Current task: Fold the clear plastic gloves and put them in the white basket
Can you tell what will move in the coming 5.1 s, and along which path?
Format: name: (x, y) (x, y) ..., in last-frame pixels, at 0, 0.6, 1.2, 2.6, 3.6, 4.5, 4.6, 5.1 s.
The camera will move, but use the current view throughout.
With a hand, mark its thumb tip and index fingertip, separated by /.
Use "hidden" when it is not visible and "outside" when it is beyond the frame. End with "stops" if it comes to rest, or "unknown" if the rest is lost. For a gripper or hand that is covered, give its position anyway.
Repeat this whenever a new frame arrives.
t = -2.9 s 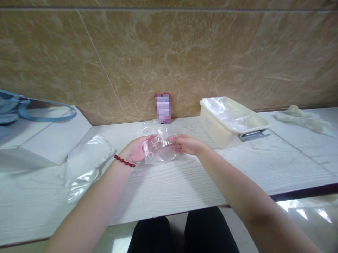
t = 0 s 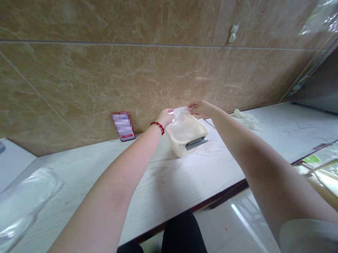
clear plastic glove: (181, 115) (177, 119) (177, 120) hidden hidden hidden hidden hidden
clear plastic glove: hidden hidden hidden hidden (10, 204) (5, 221) outside outside
left hand: (176, 117)/(175, 110) (174, 128)/(172, 124) (170, 123)/(169, 119) (38, 238)/(48, 222) (32, 202)/(41, 203) outside/(2, 207) outside outside
right hand: (190, 113)/(187, 109) (189, 122)/(185, 120) (184, 125)/(183, 119) (124, 179)/(123, 180) (124, 179)/(124, 180) (123, 178)/(122, 179) (115, 178)/(115, 179) outside

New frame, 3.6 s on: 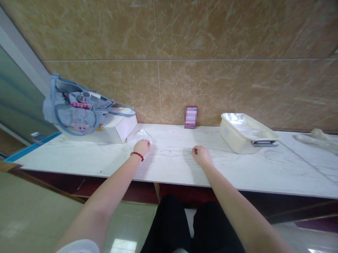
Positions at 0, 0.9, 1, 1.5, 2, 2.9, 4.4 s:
clear plastic glove: (142, 140) (141, 146) (140, 146) (135, 147) (122, 152) (114, 154) (110, 149)
left hand: (149, 143)/(149, 146) (139, 140)/(139, 140) (138, 140)/(138, 140) (128, 141)/(127, 140) (115, 147)/(112, 147) (101, 147)/(100, 148) (119, 124)/(116, 126)
right hand: (194, 151)/(193, 152) (194, 150)/(192, 150) (190, 148)/(189, 148) (146, 149)/(143, 147) (126, 158)/(126, 152) (126, 159)/(127, 154) (125, 135)/(128, 117)

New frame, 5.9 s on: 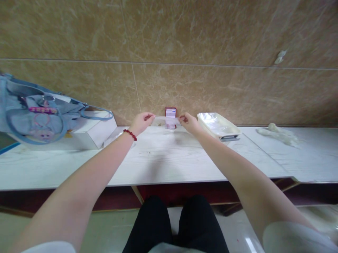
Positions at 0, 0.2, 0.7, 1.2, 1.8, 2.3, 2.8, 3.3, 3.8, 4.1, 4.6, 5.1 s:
clear plastic glove: (166, 134) (167, 142) (169, 147) (164, 146) (163, 143) (165, 145) (166, 146) (166, 147) (168, 147) (170, 147) (172, 145) (173, 144)
left hand: (156, 117)/(155, 117) (156, 136)/(156, 136) (158, 156)/(158, 157) (153, 143)/(149, 143) (158, 138)/(157, 137) (160, 138)/(160, 138) (163, 146)/(164, 144) (161, 149)/(161, 145) (159, 152)/(160, 143) (163, 146)/(164, 140) (175, 137)/(174, 135) (179, 137)/(179, 137)
right hand: (179, 119)/(179, 119) (178, 136)/(177, 136) (182, 158)/(181, 158) (167, 147)/(164, 146) (164, 145)/(163, 143) (168, 144)/(163, 140) (170, 143)/(163, 141) (173, 145)/(170, 148) (182, 139)/(176, 139) (183, 138)/(186, 136) (183, 137)/(182, 134) (180, 140)/(178, 133)

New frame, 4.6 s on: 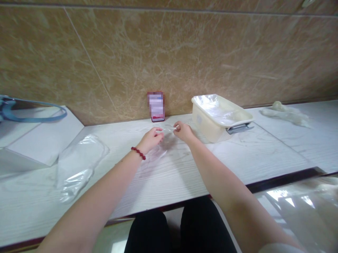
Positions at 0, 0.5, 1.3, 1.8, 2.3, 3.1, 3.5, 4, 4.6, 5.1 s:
left hand: (164, 134)/(163, 131) (170, 132)/(170, 132) (167, 130)/(167, 134) (162, 137)/(163, 134) (161, 137)/(164, 135) (168, 148)/(168, 142) (164, 148)/(167, 139) (143, 181)/(149, 173) (142, 181)/(149, 174) (143, 176)/(146, 174)
right hand: (175, 132)/(173, 127) (171, 137)/(167, 127) (176, 142)/(171, 136) (177, 139)/(174, 141) (176, 138)/(171, 138) (175, 142)/(171, 137) (175, 143)/(170, 137) (177, 135)/(174, 131) (181, 151)/(178, 141) (173, 150)/(170, 141)

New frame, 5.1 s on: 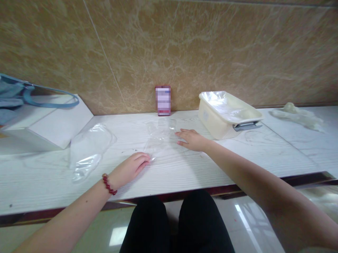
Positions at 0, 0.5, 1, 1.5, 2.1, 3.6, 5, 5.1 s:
clear plastic glove: (163, 141) (164, 140) (165, 132) (163, 136) (163, 128) stops
left hand: (148, 164)/(151, 163) (150, 146)/(150, 146) (152, 131)/(152, 128) (150, 150)/(153, 143) (149, 126)/(150, 128) (155, 130)/(157, 126) (164, 131)/(164, 123) (164, 130)/(163, 123)
right hand: (178, 143)/(175, 135) (186, 160)/(175, 137) (179, 141)/(174, 137) (180, 144)/(173, 140) (177, 128)/(177, 130) (176, 127)/(176, 122) (167, 126)/(165, 122) (167, 128)/(166, 122)

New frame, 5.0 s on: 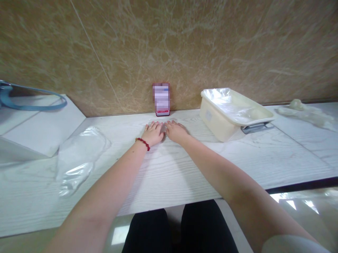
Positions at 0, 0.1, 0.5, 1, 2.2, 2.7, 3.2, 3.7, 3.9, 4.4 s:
clear plastic glove: (164, 128) (164, 128) (168, 127) (167, 130) (161, 120) (156, 138) (155, 136) (150, 137) (149, 137) (153, 136)
left hand: (163, 133)/(163, 124) (164, 133)/(162, 124) (163, 132)/(154, 124) (162, 131)/(154, 123) (154, 119)/(161, 119) (152, 136)/(158, 136) (149, 134)/(155, 130) (148, 136)/(154, 134) (148, 135)/(154, 135) (149, 141)/(153, 131)
right hand: (167, 128)/(164, 123) (167, 129)/(165, 123) (181, 127)/(184, 118) (177, 134)/(169, 128) (175, 121)/(170, 123) (166, 136)/(167, 137) (165, 130)/(167, 132) (158, 153)/(155, 140) (164, 142)/(158, 143) (169, 129)/(168, 130)

